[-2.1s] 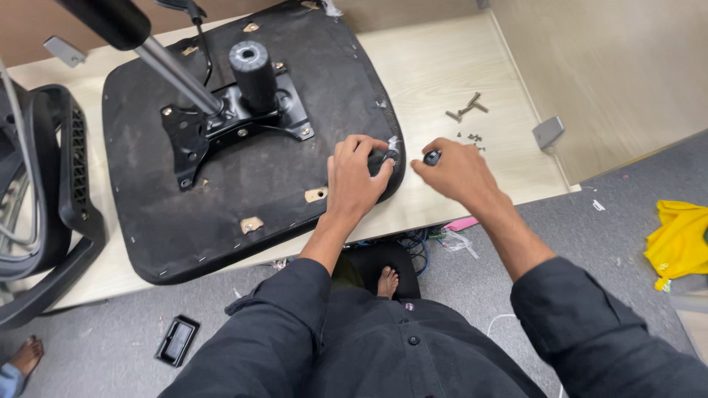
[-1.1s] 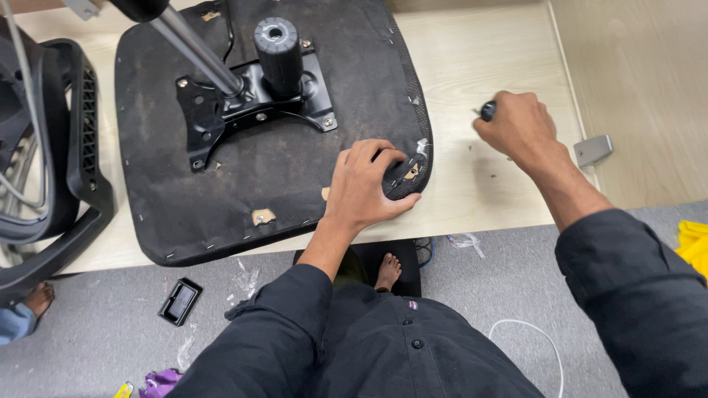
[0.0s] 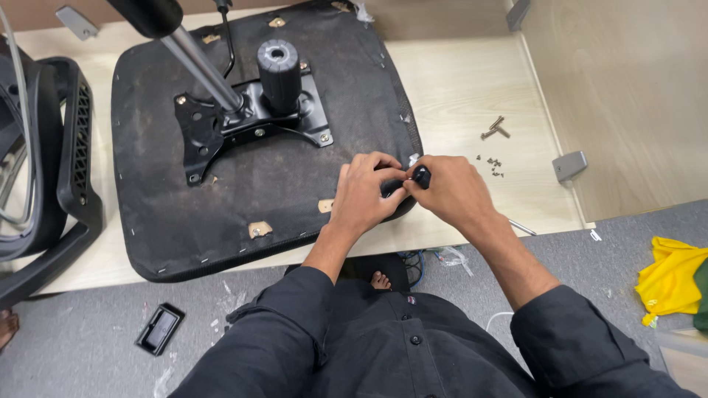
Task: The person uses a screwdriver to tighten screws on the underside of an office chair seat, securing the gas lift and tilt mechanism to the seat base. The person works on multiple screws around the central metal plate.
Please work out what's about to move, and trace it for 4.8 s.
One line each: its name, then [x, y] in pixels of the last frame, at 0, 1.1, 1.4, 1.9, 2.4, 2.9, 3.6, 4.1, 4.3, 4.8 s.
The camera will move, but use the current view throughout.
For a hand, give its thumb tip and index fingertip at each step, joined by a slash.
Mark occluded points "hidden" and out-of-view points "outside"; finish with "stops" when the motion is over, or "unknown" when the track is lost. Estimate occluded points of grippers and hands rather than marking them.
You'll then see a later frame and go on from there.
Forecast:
black-handled screwdriver: [423, 177] [479, 120] [467, 116] [452, 122] [445, 124] [445, 123] [442, 126] [434, 122] [435, 129] [430, 123]
left hand: [407, 189]/[405, 179] [407, 186]/[404, 181] [407, 186]/[404, 181] [409, 187]/[405, 182] [413, 180]/[411, 172] stops
right hand: [407, 184]/[412, 176] [551, 63]/[491, 81] [520, 74]/[474, 79] [486, 86]/[451, 86] [478, 86]/[449, 86] [467, 94]/[440, 94] [457, 96]/[445, 88] [454, 103]/[442, 88] [448, 102]/[458, 92] [442, 95]/[429, 90]

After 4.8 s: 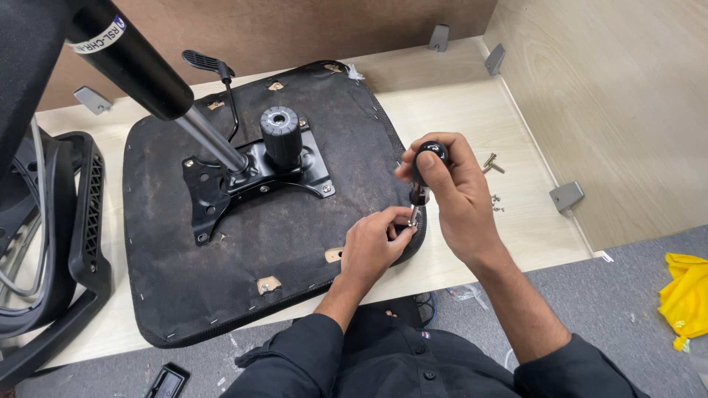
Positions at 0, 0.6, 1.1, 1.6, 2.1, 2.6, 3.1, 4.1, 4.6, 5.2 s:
right hand: [429, 156]/[416, 151] [426, 152]/[413, 149] [436, 149]/[424, 146] [430, 152]/[415, 151] [427, 149]/[409, 148] [425, 145]/[400, 152] [428, 146]/[399, 149] [412, 157]/[403, 154] [422, 155]/[413, 147] [440, 155]/[414, 146]

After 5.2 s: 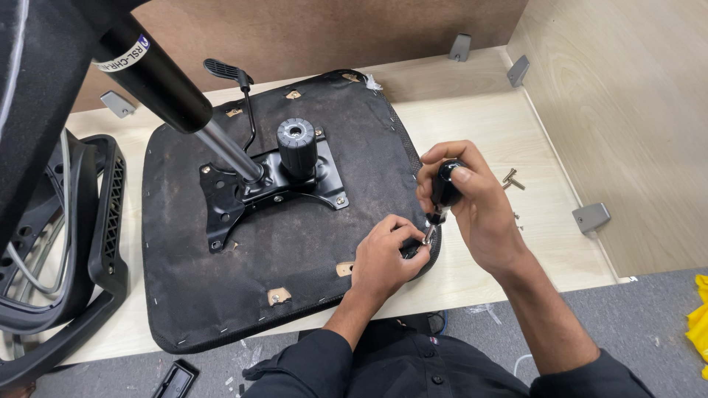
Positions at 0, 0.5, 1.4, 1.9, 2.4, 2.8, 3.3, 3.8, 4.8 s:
right hand: [458, 175]/[432, 165] [446, 177]/[432, 171] [445, 177]/[435, 168] [437, 182]/[435, 170] [439, 183]/[431, 172] [440, 179]/[422, 171] [444, 172]/[422, 163] [443, 179]/[418, 169] [443, 181]/[423, 167]

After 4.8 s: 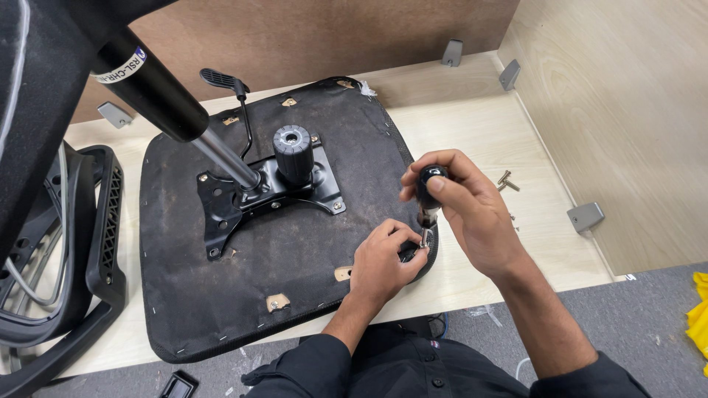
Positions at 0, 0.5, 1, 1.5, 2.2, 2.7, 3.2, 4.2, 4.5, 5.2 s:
right hand: [437, 184]/[417, 171] [433, 184]/[414, 169] [429, 186]/[409, 173] [427, 185]/[406, 174] [424, 191]/[416, 172] [418, 191]/[410, 172] [424, 187]/[403, 179] [434, 189]/[402, 176] [420, 199]/[410, 182] [420, 195]/[406, 176]

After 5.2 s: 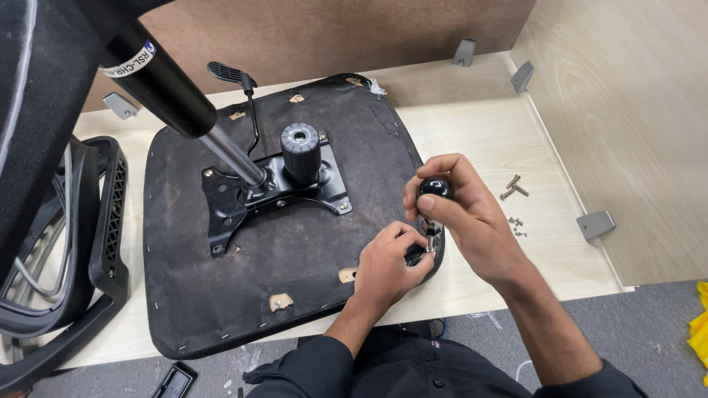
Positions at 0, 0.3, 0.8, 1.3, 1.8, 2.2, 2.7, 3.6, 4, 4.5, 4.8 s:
right hand: [431, 199]/[416, 178] [424, 205]/[415, 182] [427, 199]/[412, 181] [433, 196]/[412, 178] [433, 191]/[409, 176] [441, 190]/[413, 170] [423, 196]/[417, 176] [428, 197]/[411, 178] [439, 189]/[407, 174] [441, 189]/[412, 170] [425, 201]/[419, 180]

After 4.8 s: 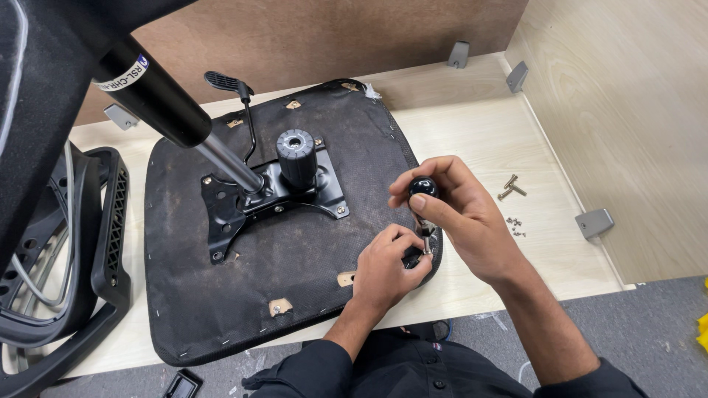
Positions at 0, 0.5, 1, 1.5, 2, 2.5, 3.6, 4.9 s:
right hand: [420, 200]/[414, 180] [423, 196]/[408, 181] [425, 196]/[407, 178] [442, 185]/[407, 176] [422, 198]/[409, 179] [418, 201]/[416, 184] [423, 201]/[414, 191] [428, 195]/[415, 187]

